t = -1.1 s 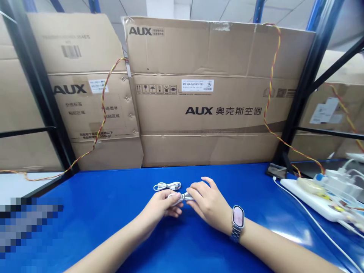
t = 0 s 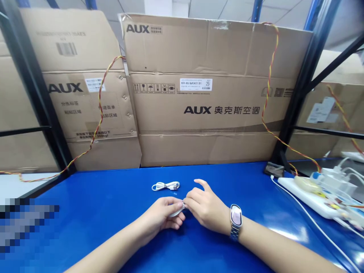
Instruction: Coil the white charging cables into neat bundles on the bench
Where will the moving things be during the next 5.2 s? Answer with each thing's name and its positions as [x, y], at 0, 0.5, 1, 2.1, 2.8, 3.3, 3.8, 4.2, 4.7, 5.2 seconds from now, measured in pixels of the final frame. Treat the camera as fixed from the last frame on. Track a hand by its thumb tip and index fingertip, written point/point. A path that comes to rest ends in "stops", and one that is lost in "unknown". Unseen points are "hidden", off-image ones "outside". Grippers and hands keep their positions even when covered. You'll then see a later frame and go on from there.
white charging cable: [178, 210] [188, 210] [186, 218] [179, 198] [176, 194] [176, 200] [177, 207] [183, 215] [180, 224] [180, 231]
black twist tie: hidden [185, 210] [186, 216] [197, 179] hidden hidden hidden hidden hidden hidden
left hand: [185, 201]/[186, 207] [187, 208]/[188, 209] [188, 224]/[188, 218] [182, 200]/[183, 199] [178, 194]/[180, 196] [177, 192]/[180, 196] [177, 188]/[176, 204] [186, 211]/[180, 204] [184, 210]/[179, 210] [181, 201]/[176, 201]
right hand: [190, 205]/[187, 208] [191, 196]/[191, 203] [189, 201]/[190, 208] [201, 176]/[200, 183] [192, 186]/[190, 187] [186, 202]/[187, 198] [187, 202]/[188, 197] [189, 199]/[192, 193] [191, 200]/[190, 194] [198, 192]/[190, 194]

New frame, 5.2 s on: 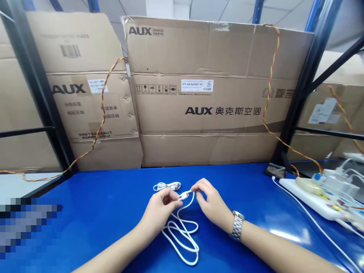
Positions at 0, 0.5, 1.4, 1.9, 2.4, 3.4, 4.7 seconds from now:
white charging cable: [182, 231] [188, 234] [186, 233] [164, 254] outside [168, 232] [177, 192]
left hand: [183, 202]/[178, 202] [184, 199]/[181, 201] [169, 184]/[168, 189] unknown
right hand: [199, 192]/[192, 194] [189, 196]/[185, 194] [207, 172]/[209, 178] unknown

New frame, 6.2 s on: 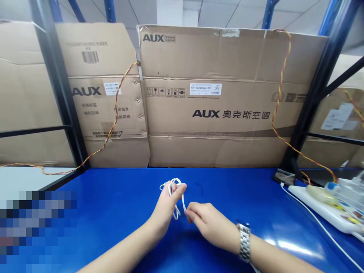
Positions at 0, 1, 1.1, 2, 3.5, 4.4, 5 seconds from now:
white charging cable: [177, 197] [180, 209] [181, 211] [185, 198] [182, 192] [185, 201] [184, 199]
black twist tie: [200, 188] [200, 188] [200, 188] [200, 188] [201, 189] [191, 203] [184, 205]
right hand: [189, 210]/[190, 223] [195, 195]/[199, 205] [194, 196]/[198, 206] [184, 221]/[178, 223] [202, 193]/[201, 192] [194, 203]/[201, 196] [194, 209]/[197, 199]

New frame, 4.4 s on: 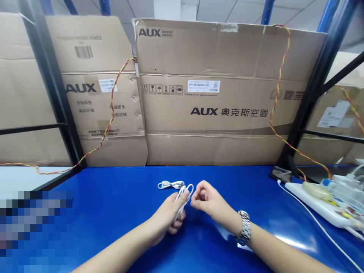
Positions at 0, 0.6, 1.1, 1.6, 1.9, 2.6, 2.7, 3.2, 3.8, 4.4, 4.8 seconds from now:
white charging cable: [183, 199] [182, 198] [189, 201] [197, 218] [197, 219] [188, 216] [187, 216] [184, 220] [198, 206] [187, 213] [187, 213]
black twist tie: [188, 202] [181, 204] [186, 210] [191, 216] [189, 212] [190, 213] [190, 213] [189, 214] hidden hidden hidden
left hand: [188, 192]/[188, 202] [177, 183]/[187, 205] [184, 193]/[185, 216] [196, 218]/[192, 221] [194, 212]/[194, 224] [192, 200]/[197, 219] [193, 202]/[197, 219] [193, 204]/[195, 218] [191, 205]/[198, 205] [193, 206]/[194, 217] [192, 206]/[188, 207]
right hand: [192, 201]/[199, 194] [191, 208]/[195, 198] [191, 215]/[193, 214] [191, 208]/[195, 207] [193, 204]/[194, 206] [196, 201]/[195, 205] [196, 202]/[196, 207] [194, 209]/[193, 215] [194, 210]/[192, 205] [195, 211]/[195, 216] [199, 207]/[196, 213]

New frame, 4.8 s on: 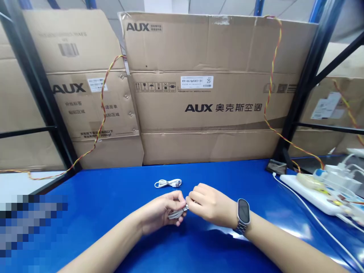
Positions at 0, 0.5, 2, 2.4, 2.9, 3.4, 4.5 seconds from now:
white charging cable: [179, 212] [191, 185] [196, 180] stops
white charging cable: [168, 184] [169, 184] [183, 204] [182, 196] [181, 192] [183, 200] [178, 196]
black twist tie: hidden [192, 184] [201, 180] stops
black twist tie: [167, 183] [168, 183] hidden [183, 196] [182, 190] hidden [184, 198]
left hand: [187, 204]/[183, 206] [170, 185]/[170, 183] [180, 203]/[178, 213] [181, 194]/[182, 205] [182, 189]/[184, 198] [188, 201]/[185, 201] [184, 196]/[177, 201]
right hand: [193, 204]/[192, 211] [197, 188]/[199, 190] [189, 204]/[189, 209] [190, 202]/[189, 207] [191, 194]/[192, 199] [191, 205]/[192, 210] [190, 202]/[190, 209]

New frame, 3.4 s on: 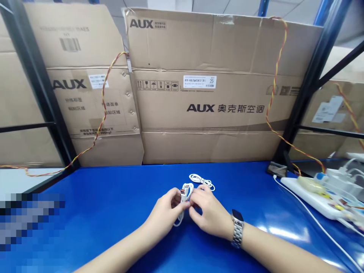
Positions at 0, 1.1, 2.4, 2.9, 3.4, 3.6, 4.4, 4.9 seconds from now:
white charging cable: [184, 201] [179, 197] [176, 195] [179, 192] [174, 187] [168, 188] [186, 205] [183, 207]
left hand: [189, 202]/[186, 202] [185, 196]/[178, 201] [182, 188]/[178, 193] [185, 189]/[180, 175] [178, 184]/[176, 190] [174, 182]/[173, 187] [187, 198]/[186, 198] [189, 202]/[182, 194]
right hand: [192, 206]/[193, 211] [191, 203]/[192, 210] [193, 196]/[193, 204] [198, 187]/[200, 193] [205, 180]/[205, 186] [205, 180]/[206, 187] [189, 192]/[192, 197] [188, 193]/[191, 197]

